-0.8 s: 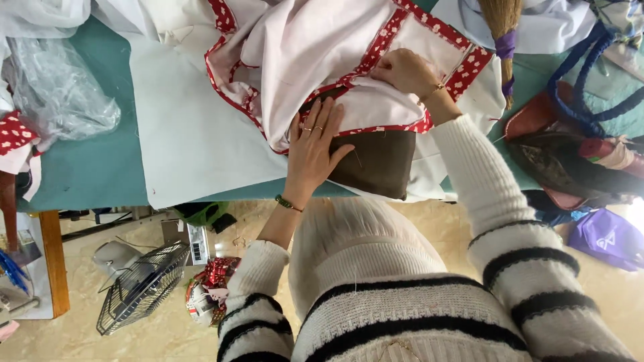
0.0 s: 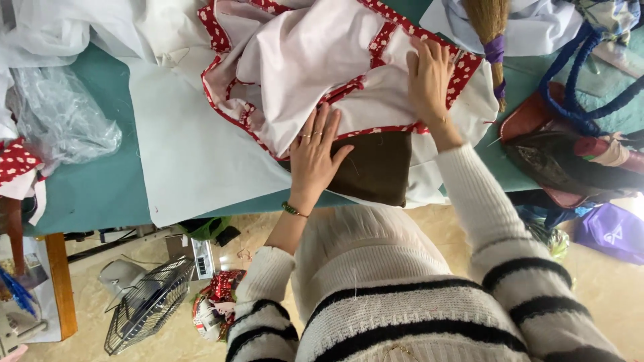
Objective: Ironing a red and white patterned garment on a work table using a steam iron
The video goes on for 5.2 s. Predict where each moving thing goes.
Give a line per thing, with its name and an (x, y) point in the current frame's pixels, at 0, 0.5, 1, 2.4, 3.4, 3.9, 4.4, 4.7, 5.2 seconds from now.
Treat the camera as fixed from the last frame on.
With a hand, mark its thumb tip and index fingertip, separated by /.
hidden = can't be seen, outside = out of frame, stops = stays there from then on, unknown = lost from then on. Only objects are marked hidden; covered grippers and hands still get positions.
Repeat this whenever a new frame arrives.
red and white floral garment: (332, 70) (329, 76) (323, 77) (320, 82) (324, 83) (326, 84) (329, 82) (331, 74) (329, 74)
steam iron with red handle: (582, 165) (582, 165) (530, 162) (386, 149) (426, 160) (542, 174) (573, 165) (586, 156) (578, 164)
left hand: (354, 144)/(337, 109) (323, 162)/(324, 149) (295, 152)/(286, 158) (272, 160)/(265, 177) (257, 176)/(247, 172) (292, 173)/(291, 164) (282, 164)/(289, 154) (282, 158)/(289, 151) (282, 149)/(283, 147)
right hand: (409, 56)/(408, 50) (529, 148)/(567, 103) (529, 148)/(530, 114) (390, 151)/(400, 121) (421, 150)/(429, 123) (535, 153)/(538, 144) (586, 155)/(589, 152) (607, 136)/(591, 142) (455, 147)/(461, 127)

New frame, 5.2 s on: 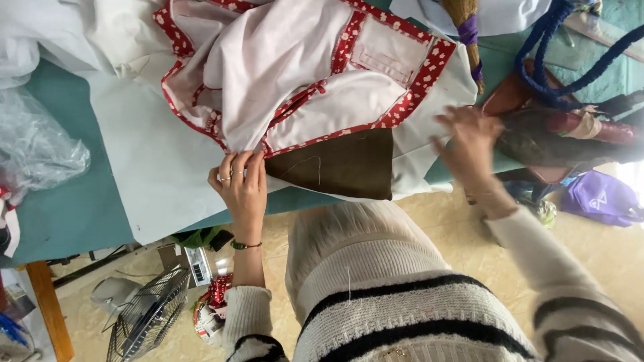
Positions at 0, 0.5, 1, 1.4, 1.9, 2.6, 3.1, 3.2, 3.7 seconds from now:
red and white floral garment: (302, 72) (306, 86) (315, 93) (310, 91) (318, 89) (324, 79) (202, 25) (203, 29) (270, 101)
left hand: (261, 155)/(263, 153) (285, 159)/(288, 155) (284, 131)/(287, 128) (257, 125)/(260, 118) (248, 108)/(253, 111) (252, 108)/(240, 116) (195, 58)/(161, 42) (186, 69)/(125, 43) (325, 207)/(317, 195)
right hand: (438, 136)/(443, 115) (452, 100)/(448, 95) (421, 81)/(413, 75) (398, 108)/(393, 108) (413, 101)/(406, 101) (470, 32)/(464, 30) outside outside (376, 64)/(391, 85)

